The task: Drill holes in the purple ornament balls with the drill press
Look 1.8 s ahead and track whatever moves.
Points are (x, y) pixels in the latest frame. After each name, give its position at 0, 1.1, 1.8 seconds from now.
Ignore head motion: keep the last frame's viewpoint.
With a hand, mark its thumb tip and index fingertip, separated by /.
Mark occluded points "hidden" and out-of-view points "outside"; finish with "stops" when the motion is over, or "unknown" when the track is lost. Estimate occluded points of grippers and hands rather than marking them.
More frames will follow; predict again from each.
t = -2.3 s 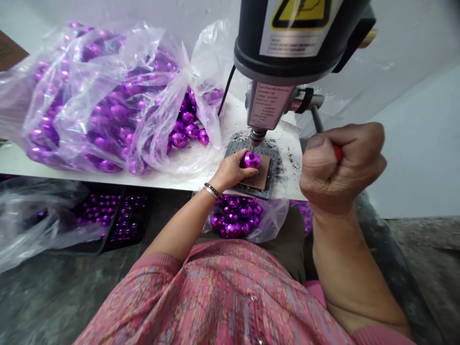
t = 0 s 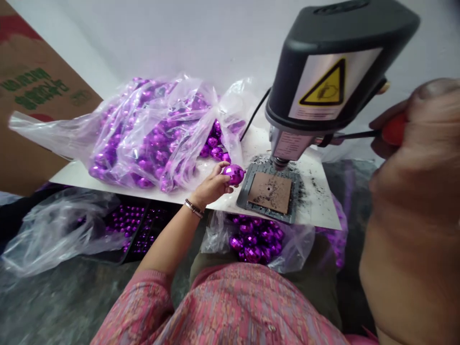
drill press feed lever with red knob: (392, 130) (390, 124) (401, 157)
shiny purple ornament ball: (233, 174) (267, 183) (271, 184)
left hand: (233, 176)/(231, 163) (269, 192)/(270, 173) (272, 195)/(273, 174)
right hand: (436, 74)/(382, 128) (447, 60)/(390, 115) (375, 141)/(369, 155)

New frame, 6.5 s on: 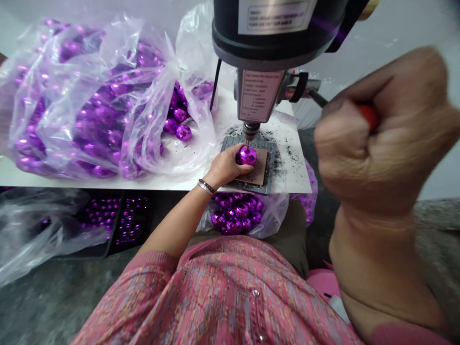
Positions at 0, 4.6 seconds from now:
drill press feed lever with red knob: (361, 115) (391, 83)
right hand: (348, 102)/(324, 104) (353, 78)/(331, 84)

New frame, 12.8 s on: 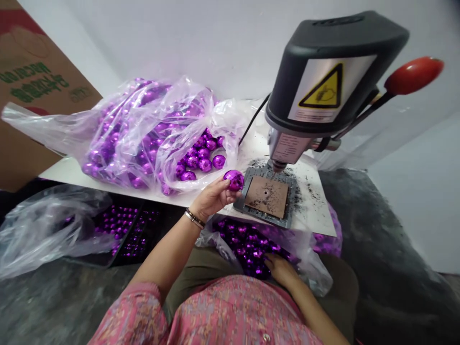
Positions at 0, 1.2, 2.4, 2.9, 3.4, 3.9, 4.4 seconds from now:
drill press feed lever with red knob: (406, 80) (406, 80) (406, 80) (405, 76) (387, 126) (368, 181) (353, 190)
shiny purple ornament ball: (234, 180) (264, 187) (268, 188) stops
left hand: (236, 180)/(236, 177) (264, 197)/(265, 176) (273, 195)/(266, 178) stops
right hand: (259, 260)/(265, 255) (260, 259)/(266, 255) (381, 187)/(347, 194) outside/(383, 76) unknown

